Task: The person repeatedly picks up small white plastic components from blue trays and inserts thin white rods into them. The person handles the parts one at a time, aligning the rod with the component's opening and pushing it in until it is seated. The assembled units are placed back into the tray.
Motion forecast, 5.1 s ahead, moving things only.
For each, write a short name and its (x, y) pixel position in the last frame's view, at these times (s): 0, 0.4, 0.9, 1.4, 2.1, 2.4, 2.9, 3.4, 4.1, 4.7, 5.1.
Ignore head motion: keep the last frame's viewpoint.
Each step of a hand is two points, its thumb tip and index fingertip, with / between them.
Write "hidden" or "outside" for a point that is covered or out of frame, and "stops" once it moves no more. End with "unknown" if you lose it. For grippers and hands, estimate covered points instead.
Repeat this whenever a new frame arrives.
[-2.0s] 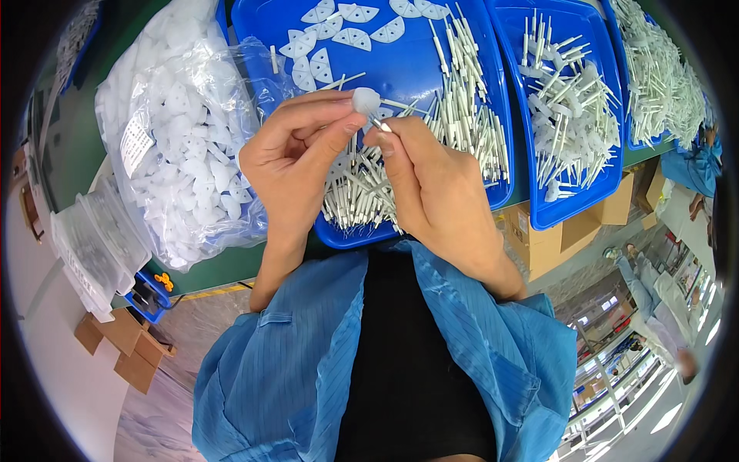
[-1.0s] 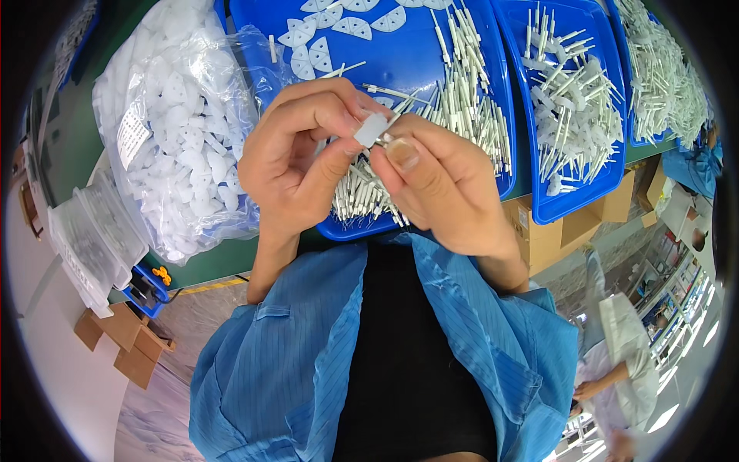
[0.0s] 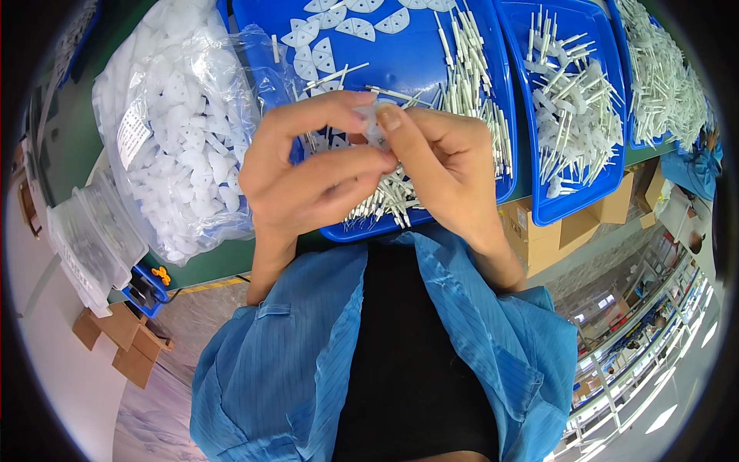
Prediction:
white semicircular plastic plate: (375, 125) (313, 106) (314, 82) (338, 90) (362, 130) (366, 138) (371, 143) (377, 137) (377, 113) (341, 90) (350, 93)
thin white rod with wire tip: (355, 154) (333, 151) (322, 133) (345, 139) hidden hidden hidden hidden hidden (331, 154) (352, 151)
thin white rod with wire tip: hidden hidden (395, 98) (368, 114) (379, 145) (374, 152) hidden hidden hidden (338, 150) (365, 146)
left hand: (378, 144)/(384, 147) (306, 127)/(285, 95) (286, 91)/(294, 68) (313, 105)/(317, 81) (348, 153)/(329, 120) (356, 167)/(338, 128) (371, 174)/(358, 122) (384, 168)/(350, 144) (370, 134)/(336, 109) (313, 111)/(308, 79) (329, 118)/(318, 92)
right hand: (379, 138)/(382, 154) (406, 113)/(398, 98) (393, 108)/(400, 89) (365, 135)/(379, 126) (366, 162)/(364, 145) (354, 168)/(375, 157) (385, 168)/(385, 147) (394, 164)/(389, 146) (465, 59)/(443, 41) (396, 133)/(388, 116) (381, 135)/(390, 129)

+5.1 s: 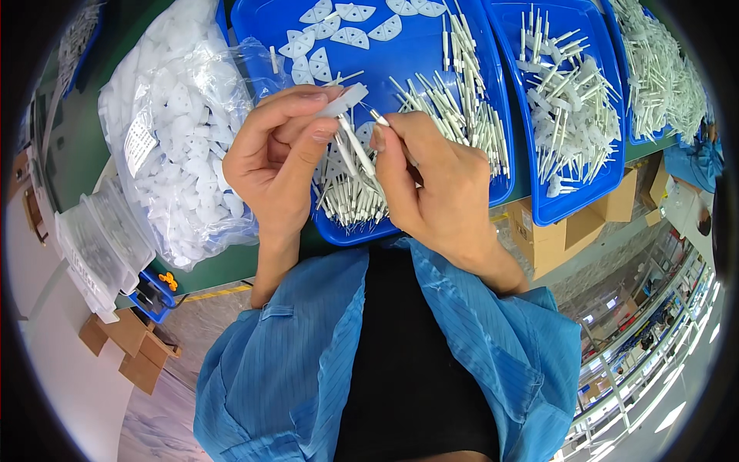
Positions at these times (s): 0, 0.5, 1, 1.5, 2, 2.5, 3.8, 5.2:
white semicircular plastic plate: (344, 100) (350, 129) (384, 168) (378, 155) (575, 125) hidden hidden hidden
white semicircular plastic plate: (387, 29) (387, 29) (387, 29) (387, 29) (387, 29) (387, 29) (357, 101) (360, 136)
thin white rod with wire tip: (348, 156) (356, 176) hidden hidden hidden hidden hidden hidden
thin white rod with wire tip: (360, 151) (369, 177) hidden hidden hidden hidden hidden hidden
thin white rod with wire tip: (386, 124) (373, 137) (395, 177) (393, 162) hidden hidden hidden hidden
thin white rod with wire tip: hidden hidden hidden hidden hidden hidden (406, 119) (372, 147)
left hand: (325, 125)/(314, 101) (346, 151)/(326, 121) (384, 196)/(358, 162) (384, 182)/(362, 160) (372, 173)/(334, 154) (385, 39)/(381, 4) (351, 109)/(340, 69) (346, 138)/(335, 123)
right hand: (376, 140)/(384, 134) (372, 156)/(369, 152) (364, 176)/(380, 163) (393, 175)/(392, 152) (609, 133)/(566, 95) (484, 65)/(461, 38) (368, 130)/(375, 114) (365, 164)/(370, 154)

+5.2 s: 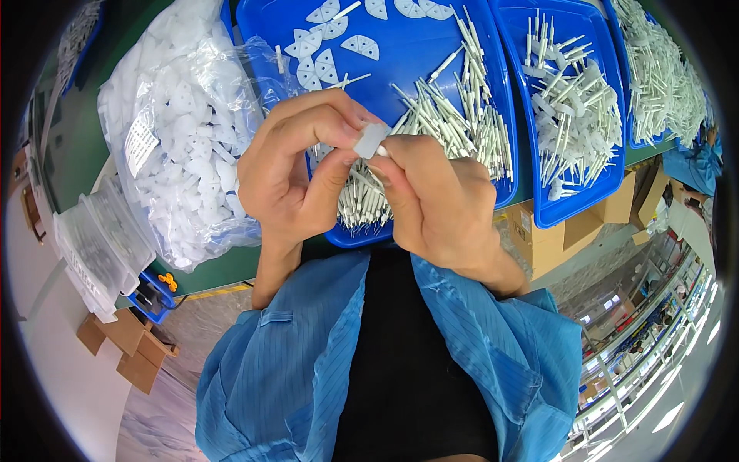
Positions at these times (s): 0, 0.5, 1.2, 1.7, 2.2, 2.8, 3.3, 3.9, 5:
white semicircular plastic plate: (371, 140) (379, 155) (386, 154) (387, 151) (385, 153) (378, 148) (353, 126) (343, 129) (352, 109)
thin white rod with wire tip: (382, 151) hidden hidden hidden hidden hidden hidden (368, 175) (353, 161)
left hand: (355, 141)/(345, 127) (393, 193)/(382, 165) (400, 184)/(375, 136) (398, 179)/(372, 122) (394, 180)/(373, 136) (400, 184)/(369, 164) (366, 147)/(323, 119) (341, 141)/(299, 105) (324, 125)/(328, 101)
right hand: (375, 168)/(380, 158) (377, 185)/(376, 167) (388, 181)/(391, 159) (390, 179)/(393, 155) (397, 181)/(395, 158) (459, 141)/(439, 132) (566, 374)/(586, 372) (517, 112)/(519, 76) (379, 153)/(384, 147)

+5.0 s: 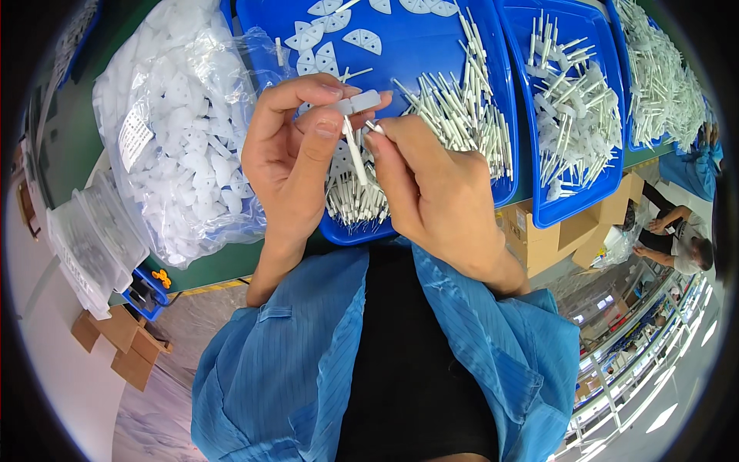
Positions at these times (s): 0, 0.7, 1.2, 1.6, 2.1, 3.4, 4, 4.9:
white semicircular plastic plate: (357, 103) (374, 136) (385, 149) (416, 159) (364, 100) (383, 123) (379, 118) (383, 137)
thin white rod with wire tip: (356, 156) hidden hidden hidden (354, 157) (388, 169) (376, 172) hidden
thin white rod with wire tip: (378, 129) (387, 149) (380, 150) (375, 150) (369, 151) (393, 167) (386, 165) hidden
thin white rod with wire tip: hidden hidden hidden hidden (510, 121) (432, 163) (424, 173) (397, 147)
left hand: (327, 118)/(331, 94) (369, 163)/(350, 125) (394, 181)/(377, 138) (402, 188)/(385, 168) (339, 114)/(335, 86) (361, 143)/(356, 114) (358, 136)/(350, 114) (377, 161)/(357, 130)
right hand: (381, 149)/(387, 143) (371, 158)/(390, 152) (395, 172)/(399, 152) (436, 131)/(445, 151) (458, 113)/(475, 104) (405, 155)/(413, 151) (398, 166)/(415, 164) (380, 160)/(397, 149)

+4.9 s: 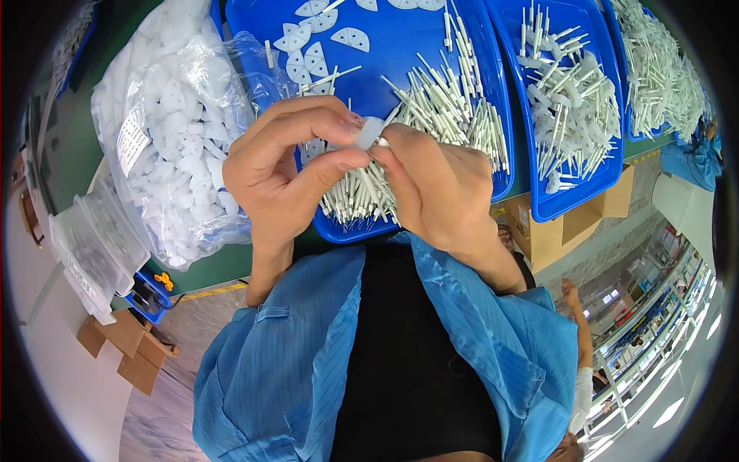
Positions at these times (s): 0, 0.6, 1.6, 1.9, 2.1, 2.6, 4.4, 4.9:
white semicircular plastic plate: (368, 133) (371, 148) (622, 122) hidden hidden hidden hidden hidden
white semicircular plastic plate: (351, 38) (351, 38) (351, 38) (351, 38) (351, 38) (355, 55) (383, 95) (383, 95)
thin white rod with wire tip: hidden hidden hidden hidden (435, 73) (519, 116) (449, 103) (448, 103)
left hand: (364, 158)/(342, 127) (391, 180)/(305, 112) (371, 201)/(319, 154) (346, 161)/(317, 133) (333, 96)/(309, 44) (351, 66)/(354, 40) unknown
right hand: (368, 157)/(384, 144) (377, 166)/(381, 135) (639, 133)/(622, 102) (555, 103)/(554, 88) (449, 99)/(456, 91) (485, 105)/(491, 90) (444, 100)/(449, 85) (446, 100)/(451, 84)

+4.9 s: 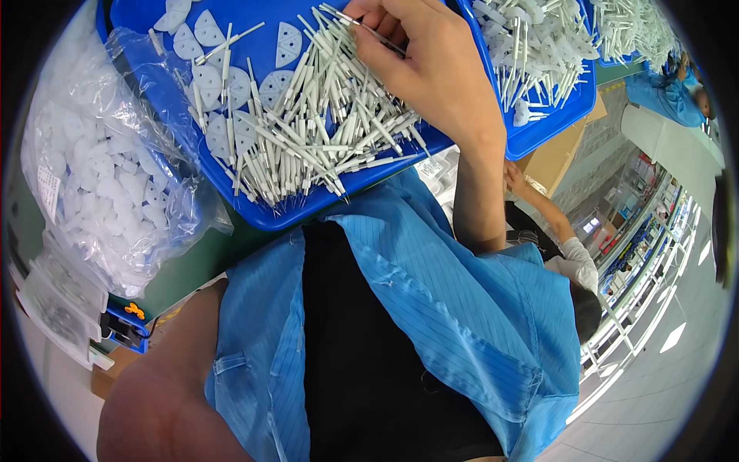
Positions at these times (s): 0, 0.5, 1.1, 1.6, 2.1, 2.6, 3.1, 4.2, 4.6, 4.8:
white semicircular plastic plate: (237, 88) (237, 88) (237, 88) (237, 88) (237, 88) (234, 55) (227, 34) (221, 72) (216, 43) (219, 50)
thin white rod with wire tip: (372, 32) (377, 29) (350, 24) (356, 24) (365, 31) (390, 12) (401, 18) (311, 35) (254, 70) (263, 69)
right hand: (368, 30)/(372, 11) (368, 36)/(365, 18) (366, 34)/(360, 16) (369, 35)/(362, 16) (367, 35)/(362, 16) (391, 24)/outside (382, 35)/(384, 2) (264, 71)/(243, 22) (256, 100)/(266, 75) (258, 95)/(273, 76)

